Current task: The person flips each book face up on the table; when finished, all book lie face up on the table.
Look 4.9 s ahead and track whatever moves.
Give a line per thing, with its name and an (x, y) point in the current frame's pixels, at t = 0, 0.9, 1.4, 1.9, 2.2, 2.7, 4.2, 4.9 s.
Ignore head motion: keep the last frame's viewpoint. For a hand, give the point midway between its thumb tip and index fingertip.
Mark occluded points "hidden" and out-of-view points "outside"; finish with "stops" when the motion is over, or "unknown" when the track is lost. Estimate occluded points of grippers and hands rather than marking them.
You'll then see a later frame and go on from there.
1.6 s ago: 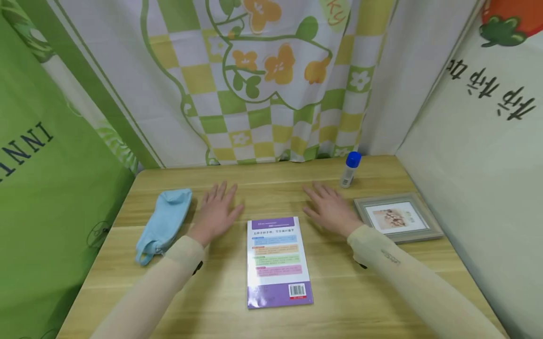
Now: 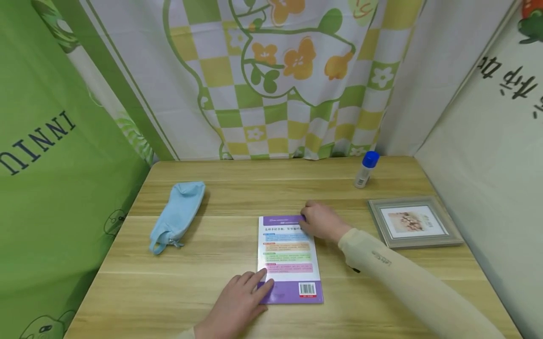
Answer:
purple and white paperback book: (288, 257) (288, 257) (288, 256) (288, 257) (287, 255) (286, 251) (278, 240) (277, 237)
left hand: (275, 292) (275, 289) (274, 289) (273, 289) (272, 288) (268, 280) (252, 275) (247, 275)
right hand: (304, 220) (305, 217) (306, 217) (305, 216) (307, 213) (306, 208) (305, 201) (303, 199)

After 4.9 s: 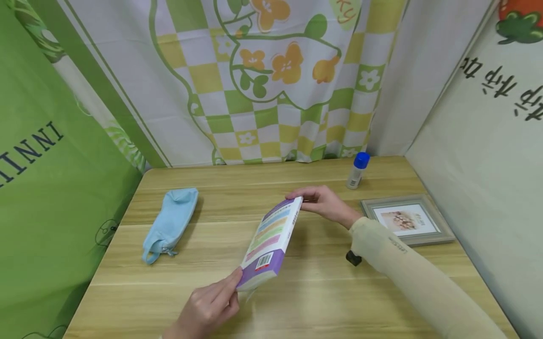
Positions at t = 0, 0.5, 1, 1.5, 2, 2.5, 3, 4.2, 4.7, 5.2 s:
purple and white paperback book: (270, 241) (268, 240) (266, 241) (269, 238) (272, 239) (276, 242) (278, 248) (280, 253) stops
left hand: (240, 280) (249, 283) (252, 277) (254, 273) (256, 271) (260, 277) (262, 283) (264, 292) stops
right hand: (295, 202) (295, 201) (297, 199) (301, 194) (303, 195) (299, 199) (297, 207) (299, 217) stops

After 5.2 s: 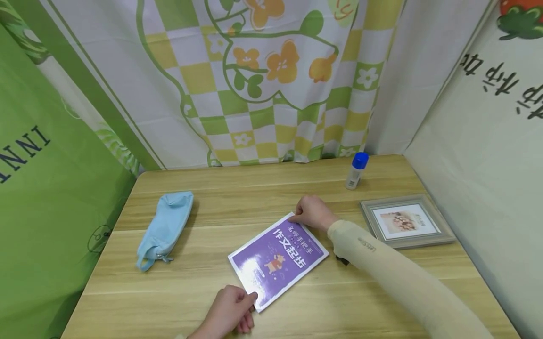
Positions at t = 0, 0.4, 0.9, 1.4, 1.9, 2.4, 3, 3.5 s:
left hand: (260, 301) (259, 302) (246, 266) (252, 237) (259, 238) (256, 241) (254, 247) (256, 257)
right hand: (298, 221) (297, 221) (307, 227) (319, 266) (313, 277) (313, 268) (312, 250) (312, 239)

